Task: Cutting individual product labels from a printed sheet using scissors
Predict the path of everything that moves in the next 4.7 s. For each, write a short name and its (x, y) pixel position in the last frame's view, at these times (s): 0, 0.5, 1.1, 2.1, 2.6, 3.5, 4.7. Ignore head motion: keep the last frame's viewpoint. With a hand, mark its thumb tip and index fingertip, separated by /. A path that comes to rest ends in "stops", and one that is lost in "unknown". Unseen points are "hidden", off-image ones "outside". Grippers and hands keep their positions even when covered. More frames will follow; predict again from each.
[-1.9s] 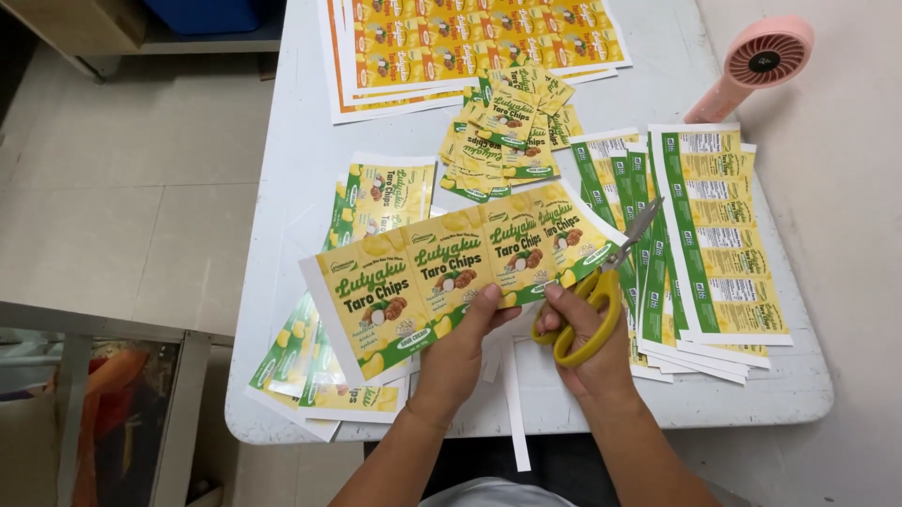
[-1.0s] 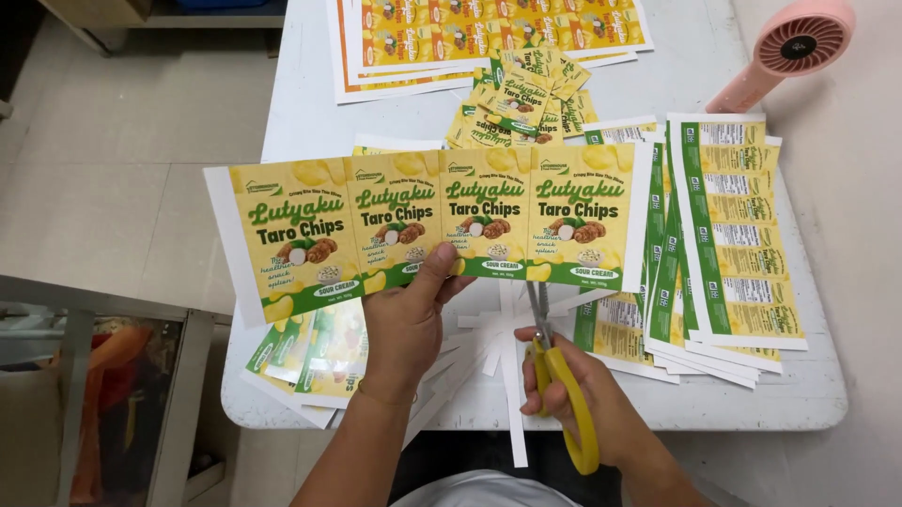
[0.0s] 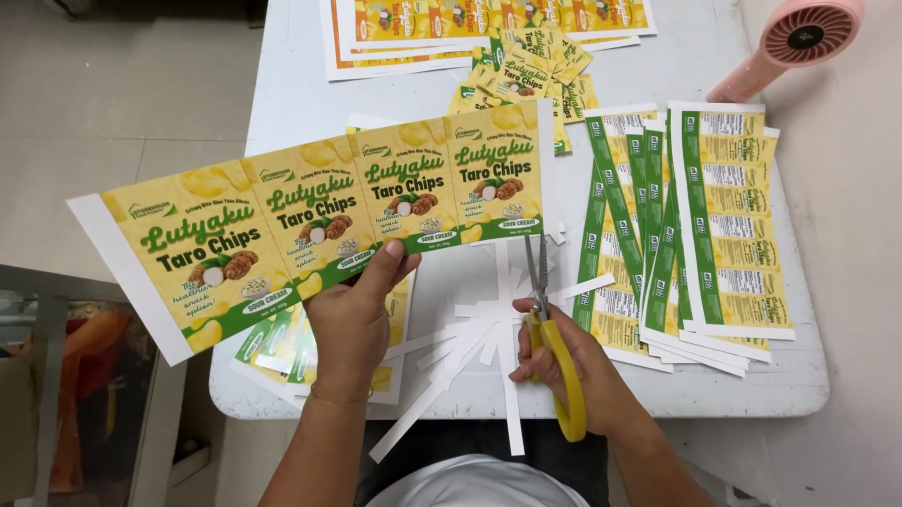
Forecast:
yellow-handled scissors: (543, 311) (552, 296) stops
strip of taro chips labels: (327, 218) (332, 215) (338, 235) (337, 235) (334, 238) stops
single taro chips label: (496, 173) (505, 176) (506, 194) stops
short white paper margin: (547, 163) (555, 167) (558, 181) stops
left hand: (399, 245)/(371, 298) (398, 244)/(402, 239) (402, 258)/(402, 249) (404, 260)/(400, 249) stops
right hand: (532, 349)/(510, 308) (550, 330)/(520, 295) stops

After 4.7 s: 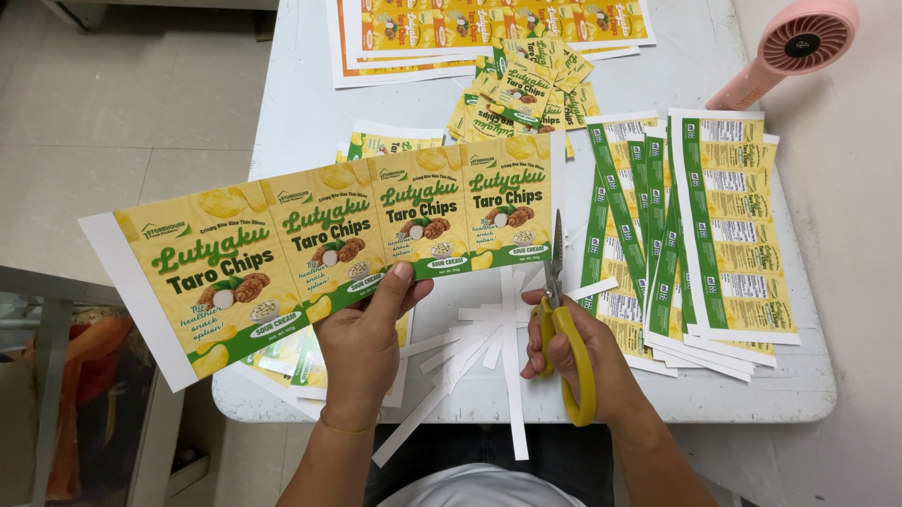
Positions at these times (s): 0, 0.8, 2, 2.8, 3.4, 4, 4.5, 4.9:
strip of taro chips labels: (337, 244) (336, 246) (334, 247) (337, 245) (337, 245) (348, 264) (348, 265) (353, 270)
single taro chips label: (507, 201) (506, 202) (503, 203) (507, 203) (507, 204) (517, 229) (518, 230) (522, 243)
short white paper margin: (558, 190) (555, 191) (554, 192) (555, 191) (557, 193) (569, 223) (569, 224) (575, 238)
left hand: (404, 267)/(400, 257) (402, 269)/(394, 255) (402, 270)/(389, 252) (406, 268)/(397, 253) (403, 270)/(395, 256) (412, 288)/(407, 276) (412, 288)/(409, 279) (415, 295)/(417, 291)
right hand: (555, 338)/(519, 300) (553, 336)/(518, 299) (550, 337)/(516, 300) (541, 336)/(522, 303) (536, 345)/(524, 305) (555, 347)/(525, 307) (537, 346)/(528, 311) (562, 352)/(524, 310)

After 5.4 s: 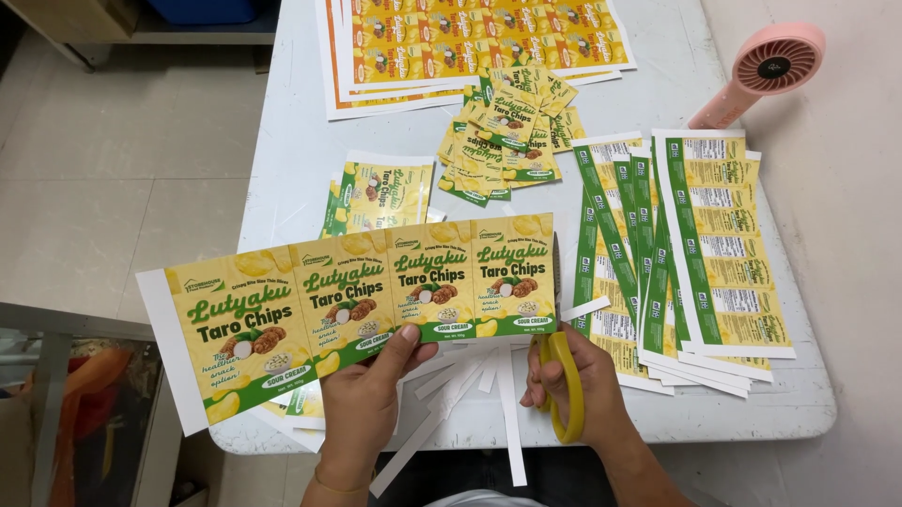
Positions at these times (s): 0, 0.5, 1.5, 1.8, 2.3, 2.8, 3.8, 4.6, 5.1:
yellow-handled scissors: (555, 330) (551, 332) (547, 333) (548, 334) (549, 334) (549, 334) (543, 337) (535, 338) (518, 364)
strip of taro chips labels: (352, 307) (351, 316) (348, 331) (350, 329) (352, 327) (356, 325) (351, 331) (350, 335) (294, 305)
single taro chips label: (513, 276) (507, 281) (501, 299) (504, 300) (504, 300) (506, 298) (499, 301) (489, 306) (447, 245)
short white paper margin: (564, 268) hidden hidden hidden hidden hidden hidden (536, 297) (536, 297)
left hand: (413, 332)/(411, 324) (411, 341)/(413, 339) (406, 355)/(412, 361) (408, 355)/(414, 358) (406, 353)/(400, 338) (409, 352)/(407, 342) (406, 356)/(405, 350) (399, 357)/(393, 344) (367, 321)/(374, 319)
right hand: (549, 369)/(528, 343) (541, 370)/(525, 353) (520, 364)/(512, 344) (521, 366)/(511, 340) (521, 368)/(513, 343) (521, 367)/(516, 353) (517, 369)/(519, 361) (514, 361)/(518, 373) (577, 359)/(471, 398)

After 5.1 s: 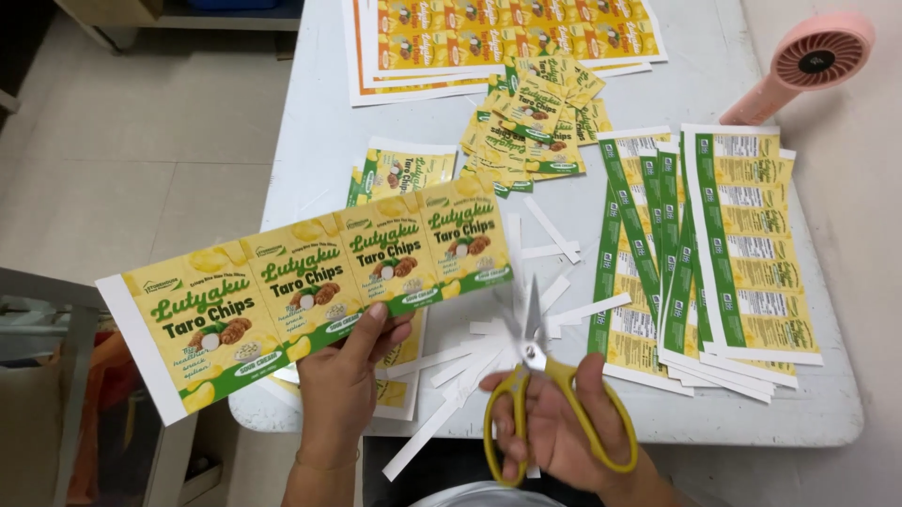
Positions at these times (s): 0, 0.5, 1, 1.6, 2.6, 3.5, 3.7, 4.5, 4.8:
yellow-handled scissors: (534, 358) (565, 341) (541, 325) (545, 310) (541, 309) stops
strip of taro chips labels: (313, 289) (356, 223) (381, 218) (408, 235) (409, 242) stops
single taro chips label: (467, 235) (516, 174) (548, 151) (584, 194) (581, 202) (580, 209) stops
left hand: (384, 307)/(391, 306) (419, 246)/(431, 249) (452, 246)/(466, 249) (473, 267)/(491, 278) (473, 276)/(490, 285) stops
right hand: (595, 355)/(485, 389) (572, 334)/(519, 347) (551, 370)/(505, 325) (556, 358)/(507, 313) (553, 357)/(504, 316) stops

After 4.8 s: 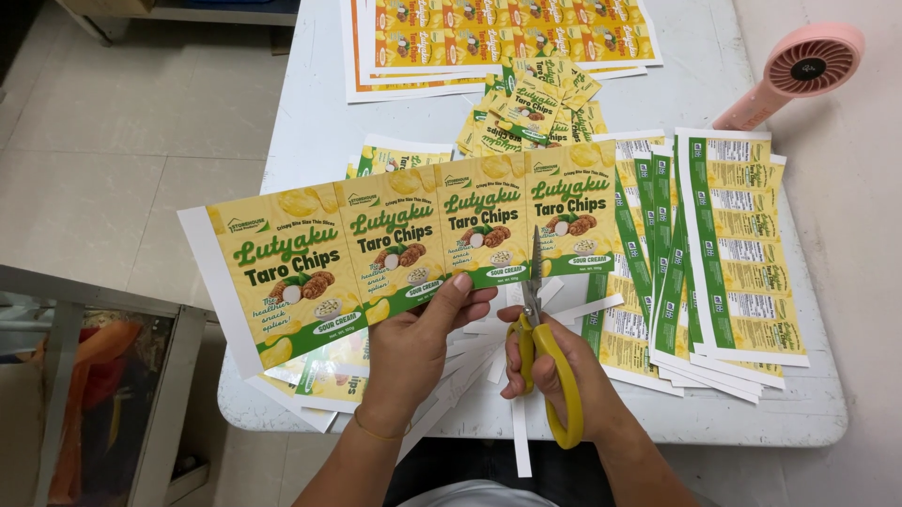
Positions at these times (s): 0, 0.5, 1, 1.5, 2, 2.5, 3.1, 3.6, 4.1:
strip of taro chips labels: (402, 246) (401, 248) (399, 248) (399, 247) (399, 246) (400, 245) (402, 247) (422, 265) (424, 263)
single taro chips label: (571, 208) (570, 209) (568, 207) (568, 208) (567, 206) (570, 205) (576, 201) (594, 230) (593, 230)
left hand: (464, 279)/(481, 288) (464, 278)/(483, 289) (465, 278)/(482, 287) (464, 279)/(480, 288) (465, 278)/(481, 290) (465, 278)/(483, 289) (466, 277)/(483, 286) (484, 296)/(504, 317) (484, 297)/(500, 309)
right hand: (544, 362)/(496, 317) (544, 362)/(496, 320) (541, 362)/(494, 320) (541, 360)/(495, 318) (536, 358)/(497, 322) (528, 359)/(502, 322) (523, 363)/(506, 322) (553, 357)/(508, 318) (530, 350)/(514, 318)

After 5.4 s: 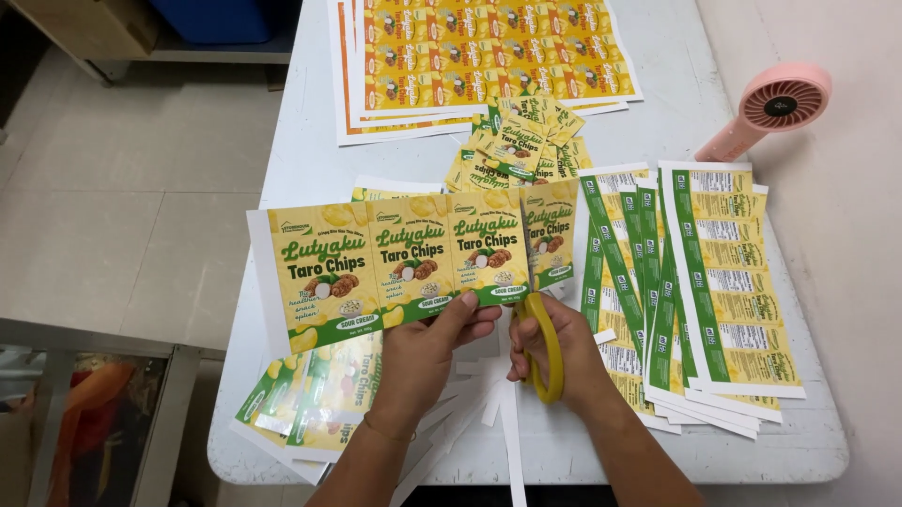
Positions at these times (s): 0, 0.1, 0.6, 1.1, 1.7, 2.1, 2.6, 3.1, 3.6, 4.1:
yellow-handled scissors: (533, 293) (532, 280) (518, 232) (510, 212) (585, 258) (519, 367) (512, 348) stops
strip of taro chips labels: (402, 268) (399, 255) (402, 205) (402, 188) (436, 261) (408, 212) (439, 256) stops
single taro chips label: (550, 234) (547, 223) (528, 186) (515, 163) stops
left hand: (470, 295)/(487, 305) (472, 288)/(481, 301) (468, 242)/(473, 253) (464, 222)/(462, 230) (430, 293)/(441, 294) (403, 255)/(421, 251) (439, 293)/(478, 317) (439, 298)/(479, 327) stops
right hand: (520, 316)/(512, 322) (518, 289)/(511, 326) (506, 218)/(503, 274) (496, 195)/(495, 244) (547, 287)/(554, 293) (536, 410)/(488, 368) (522, 397)/(480, 355) (528, 404)/(479, 357) stops

